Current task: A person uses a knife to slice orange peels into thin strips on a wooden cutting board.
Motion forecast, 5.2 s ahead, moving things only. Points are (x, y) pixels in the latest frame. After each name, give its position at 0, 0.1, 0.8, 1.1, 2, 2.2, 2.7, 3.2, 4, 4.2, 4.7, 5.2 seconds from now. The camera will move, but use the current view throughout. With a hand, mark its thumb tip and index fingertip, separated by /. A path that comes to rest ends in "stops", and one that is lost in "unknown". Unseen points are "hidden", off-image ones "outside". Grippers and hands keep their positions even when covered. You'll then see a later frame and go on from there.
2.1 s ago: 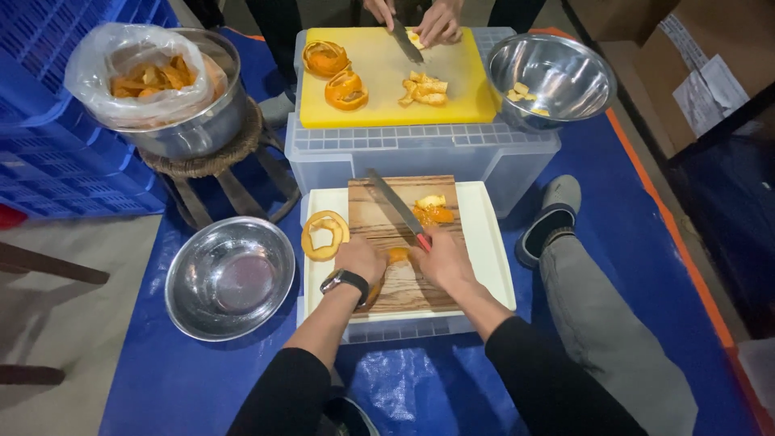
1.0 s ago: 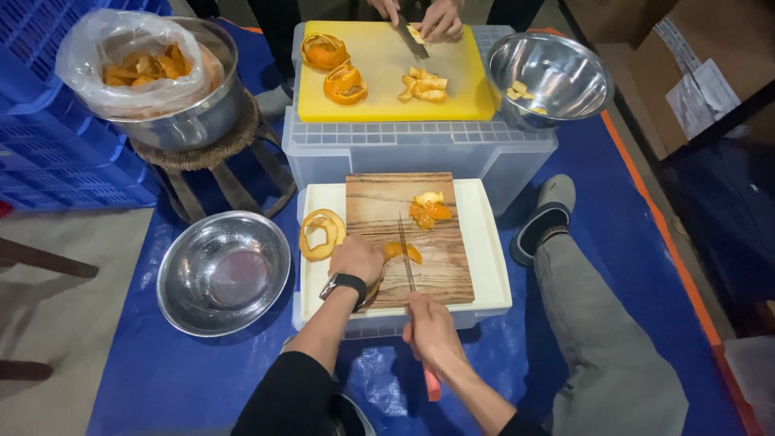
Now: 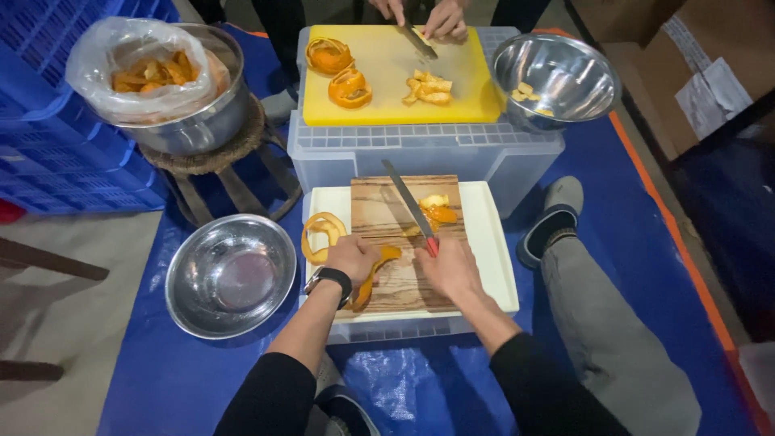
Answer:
knife with red handle: (420, 219) (410, 216) (399, 287) (398, 300) (419, 296) (415, 297) (412, 300) (401, 299) (419, 301) (417, 302) (403, 308) (412, 311)
left hand: (381, 252)/(373, 257) (386, 255)/(379, 255) (368, 257)/(364, 265) (373, 250)/(361, 256) (401, 258)/(392, 261) (368, 289)/(360, 294) (373, 256)/(357, 257) (375, 263)/(364, 265) (376, 254)/(364, 260) (364, 256)/(358, 264) (369, 251)/(361, 257) (370, 261)/(364, 268)
right hand: (420, 250)/(431, 260) (408, 249)/(422, 255) (399, 282)/(399, 315) (402, 296)/(401, 336) (425, 292)/(418, 323) (420, 292)/(413, 325) (415, 293)/(406, 324) (406, 295)/(400, 329) (425, 295)/(416, 329) (422, 298)/(413, 332) (409, 303)/(405, 342) (415, 305)/(405, 341)

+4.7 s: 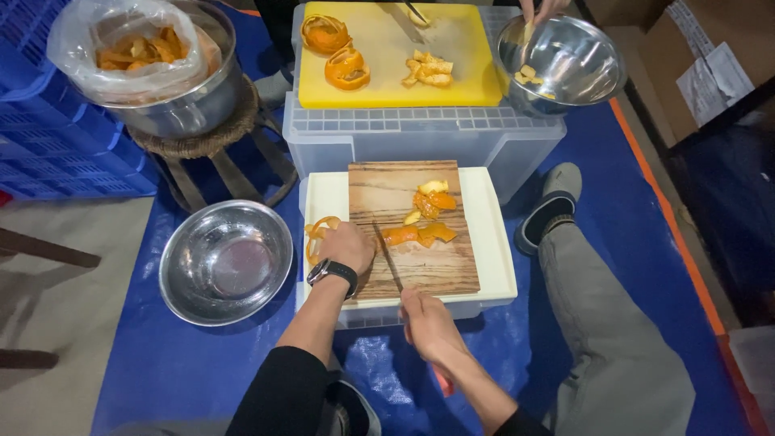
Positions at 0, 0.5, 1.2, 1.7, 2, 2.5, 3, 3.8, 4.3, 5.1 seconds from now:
knife with red handle: (402, 292) (411, 295) (415, 295) (413, 296) (403, 297) (399, 294) (403, 291) (416, 285) (408, 286) (392, 289)
long spiral orange peel: (320, 235) (321, 238) (331, 226) (323, 227) (324, 223) (327, 225) (326, 226) (346, 216) (326, 222) (316, 229)
left hand: (366, 234)/(358, 241) (367, 245)/(361, 252) (379, 237)/(379, 245) (359, 238)/(360, 252) (362, 232)/(354, 233) (368, 237)/(361, 251) (367, 263)/(346, 253) (387, 244)/(394, 240) (365, 241)/(353, 249) (354, 244)/(347, 255)
right hand: (408, 287)/(403, 326) (414, 289)/(404, 324) (420, 290)/(409, 326) (419, 293)/(411, 328) (407, 295)/(402, 331) (403, 290)/(394, 326) (409, 286)/(395, 317) (418, 283)/(407, 314) (412, 282)/(403, 314) (394, 292)/(389, 319)

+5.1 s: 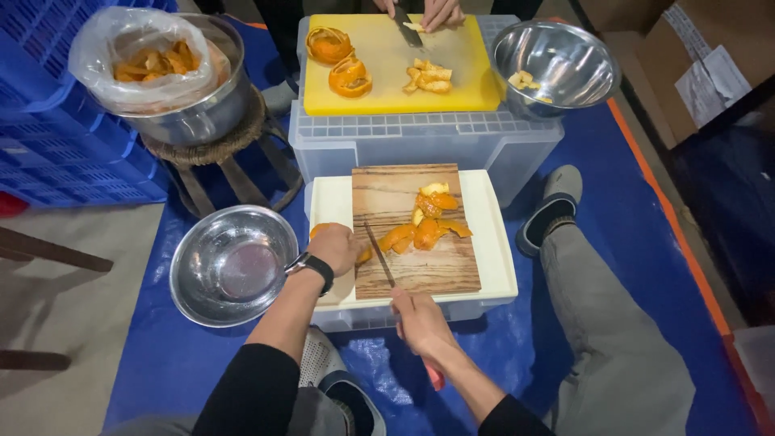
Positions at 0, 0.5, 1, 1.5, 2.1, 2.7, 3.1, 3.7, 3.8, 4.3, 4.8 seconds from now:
knife with red handle: (395, 288) (425, 274) (415, 283) (389, 294) (393, 289) (415, 280) (403, 280) (389, 290) (388, 289) (405, 286) (435, 266)
long spiral orange peel: (321, 231) (368, 224) (326, 222) (323, 223) (359, 253) (390, 241) (371, 242) (363, 229) (362, 227) (355, 215) (371, 230)
left hand: (358, 246)/(351, 256) (387, 247)/(394, 248) (356, 242)/(355, 246) (356, 241)/(346, 244) (354, 239)/(349, 251) (384, 227)/(385, 233) (355, 241)/(347, 236) (362, 236)/(351, 232) (357, 236)/(349, 232) (365, 193)/(348, 226) (384, 226)/(380, 227)
right hand: (396, 291)/(392, 318) (430, 275)/(424, 306) (420, 281)/(413, 312) (391, 294)/(394, 330) (396, 288)/(394, 324) (417, 276)/(411, 310) (407, 276)/(399, 308) (391, 288)/(391, 321) (391, 288)/(392, 321) (408, 283)/(402, 317) (437, 268)/(426, 295)

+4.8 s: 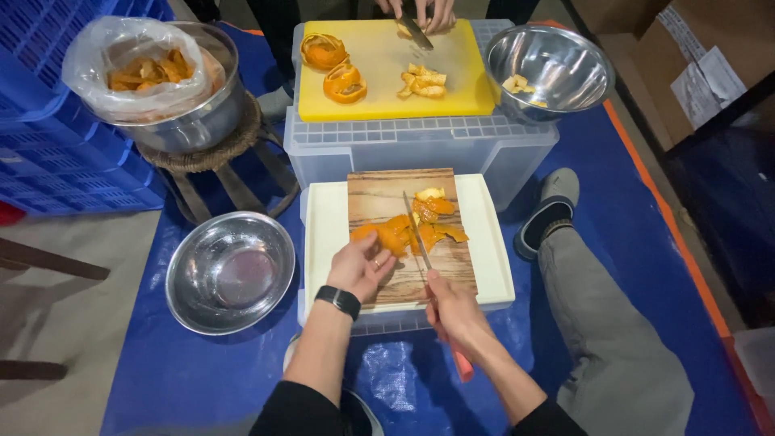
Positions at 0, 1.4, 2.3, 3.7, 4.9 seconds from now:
knife with red handle: (430, 270) (407, 295) (387, 308) (387, 306) (471, 272)
long spiral orange peel: (366, 234) (355, 254) (343, 248) (335, 249) (356, 191)
left hand: (379, 230)/(375, 231) (349, 262)/(347, 239) (361, 259)/(343, 260) (346, 268)/(329, 269) (355, 200)/(352, 196)
right hand: (432, 272)/(421, 299) (410, 292)/(409, 324) (391, 307)/(389, 342) (392, 306)/(384, 343) (471, 270)/(460, 297)

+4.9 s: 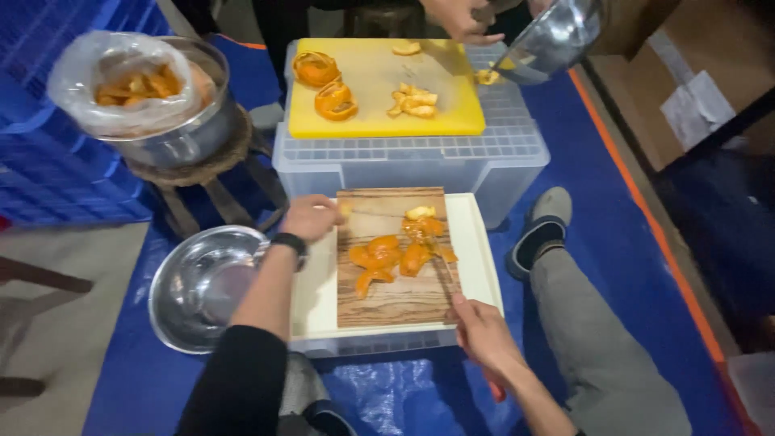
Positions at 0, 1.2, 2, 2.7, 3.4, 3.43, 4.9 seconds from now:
knife with red handle: (458, 297) (470, 288) (480, 308) (437, 324) (416, 325) (416, 327) (432, 337)
long spiral orange peel: (344, 210) (213, 310) stops
short piece of orange peel: (371, 280) hidden (390, 253) (368, 268) (365, 284) (365, 284) (371, 284)
left hand: (342, 220)/(340, 215) (383, 217)/(382, 183) (389, 262)/(387, 246) (380, 273)/(366, 262) (363, 276)/(357, 270) (361, 275)/(359, 268) (369, 295)/(372, 267)
right hand: (457, 295)/(446, 322) (473, 289)/(463, 315) (480, 308)/(474, 339) (439, 319)/(435, 349) (419, 329)/(417, 357) (419, 331)/(418, 360) (434, 343)/(438, 371)

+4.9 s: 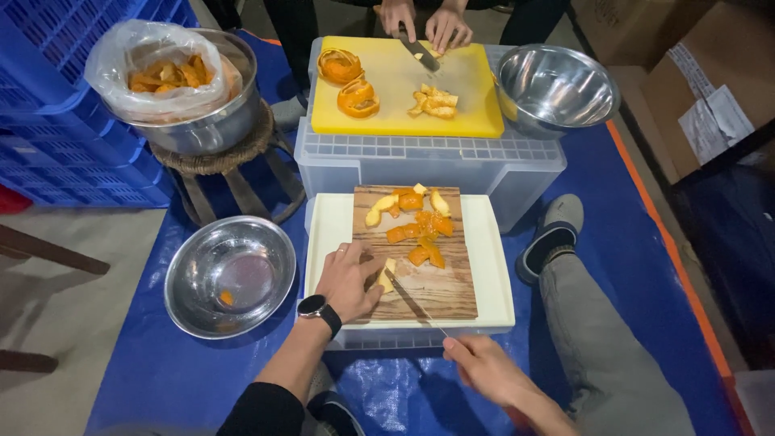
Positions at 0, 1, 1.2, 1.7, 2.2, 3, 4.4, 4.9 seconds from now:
knife with red handle: (443, 333) (446, 327) (445, 325) (446, 323) (448, 317) (447, 310) (439, 304) (441, 306)
left hand: (383, 288)/(386, 261) (365, 294)/(386, 264) (371, 299)/(383, 264) (366, 299)/(382, 265) (367, 294)/(381, 265) (370, 296)/(382, 264) (381, 291)/(385, 245) (374, 283)/(379, 269)
right hand: (445, 338)/(448, 367) (448, 337)/(465, 345) (445, 336)/(462, 340) (445, 333)/(462, 333) (447, 326)/(461, 327) (443, 318)/(460, 319) (438, 309)/(455, 322) (444, 304)/(449, 336)

